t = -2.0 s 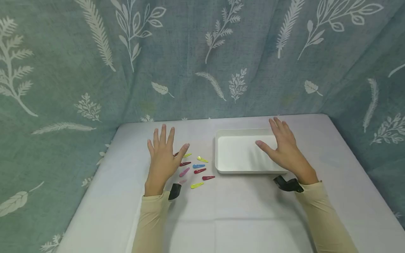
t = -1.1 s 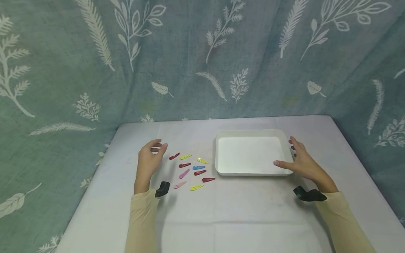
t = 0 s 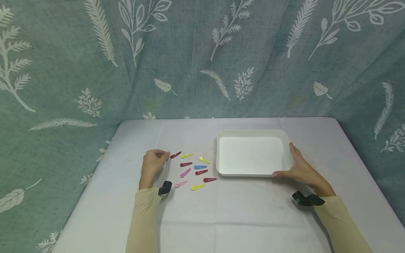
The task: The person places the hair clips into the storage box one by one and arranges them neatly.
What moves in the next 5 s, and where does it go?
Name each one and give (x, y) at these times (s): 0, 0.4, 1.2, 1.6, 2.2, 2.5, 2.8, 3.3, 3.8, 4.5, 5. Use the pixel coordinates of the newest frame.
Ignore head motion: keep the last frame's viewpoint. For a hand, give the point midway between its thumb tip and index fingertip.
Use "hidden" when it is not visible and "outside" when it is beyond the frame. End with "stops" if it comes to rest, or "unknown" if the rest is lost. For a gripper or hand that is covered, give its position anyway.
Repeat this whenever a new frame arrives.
red hair clip: (176, 155) (176, 154) (177, 154) (177, 155) (180, 153) (183, 152) (188, 150) (198, 144) (205, 141) (218, 137) (225, 138)
left hand: (161, 154) (163, 156) (164, 157) (164, 157) (167, 153) (171, 152) (177, 149) (185, 143) (192, 140) (204, 135) (211, 137)

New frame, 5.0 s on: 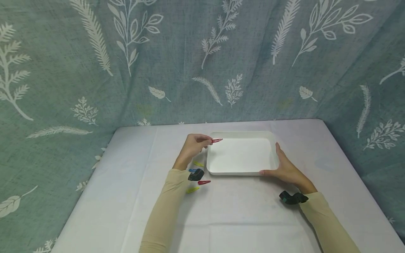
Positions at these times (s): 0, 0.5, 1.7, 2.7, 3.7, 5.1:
red hair clip: (216, 141) (223, 142) (229, 145) (229, 149) stops
left hand: (204, 140) (211, 141) (218, 144) (218, 147) (217, 148) (212, 140)

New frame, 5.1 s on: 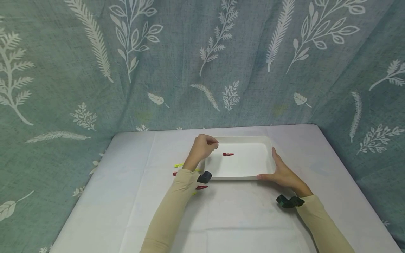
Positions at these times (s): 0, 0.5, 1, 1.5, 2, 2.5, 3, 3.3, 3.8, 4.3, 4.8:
left hand: (210, 144) (193, 141) (171, 143) (164, 147) (163, 152) (163, 156) (165, 160) (166, 162) (167, 164) stops

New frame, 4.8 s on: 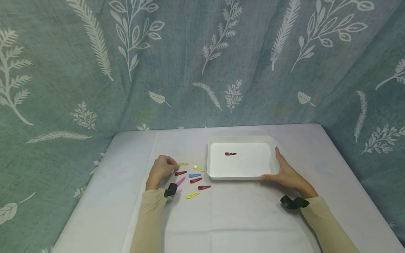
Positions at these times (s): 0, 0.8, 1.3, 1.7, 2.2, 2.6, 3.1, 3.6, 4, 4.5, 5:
yellow hair clip: (183, 164) (184, 160) (189, 154) (197, 153) (203, 151) (210, 149) (217, 148) (222, 149) (226, 150) (228, 150) (229, 151)
left hand: (170, 166) (172, 158) (176, 152) (184, 151) (191, 149) (197, 148) (204, 147) (209, 148) (212, 149) (214, 149) (215, 150)

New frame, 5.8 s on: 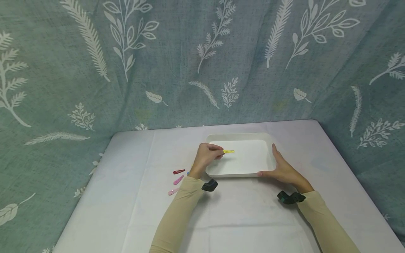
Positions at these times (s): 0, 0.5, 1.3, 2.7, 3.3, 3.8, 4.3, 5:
left hand: (216, 150) (215, 152) (216, 154) (215, 156) (215, 156) (214, 153) (204, 146) (188, 148)

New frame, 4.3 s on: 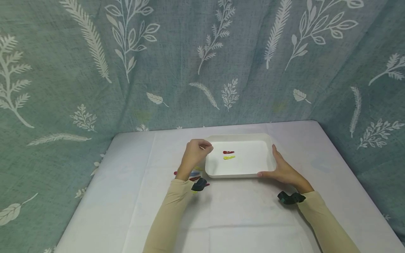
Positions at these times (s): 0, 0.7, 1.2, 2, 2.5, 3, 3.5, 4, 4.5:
yellow hair clip: (199, 169) (199, 169) (199, 169) (197, 167) (197, 168) (197, 167) (196, 165) (195, 163) (194, 158)
left hand: (204, 147) (188, 148) (185, 154) (186, 163) (185, 166) (185, 166) (185, 164) (183, 160) (183, 156)

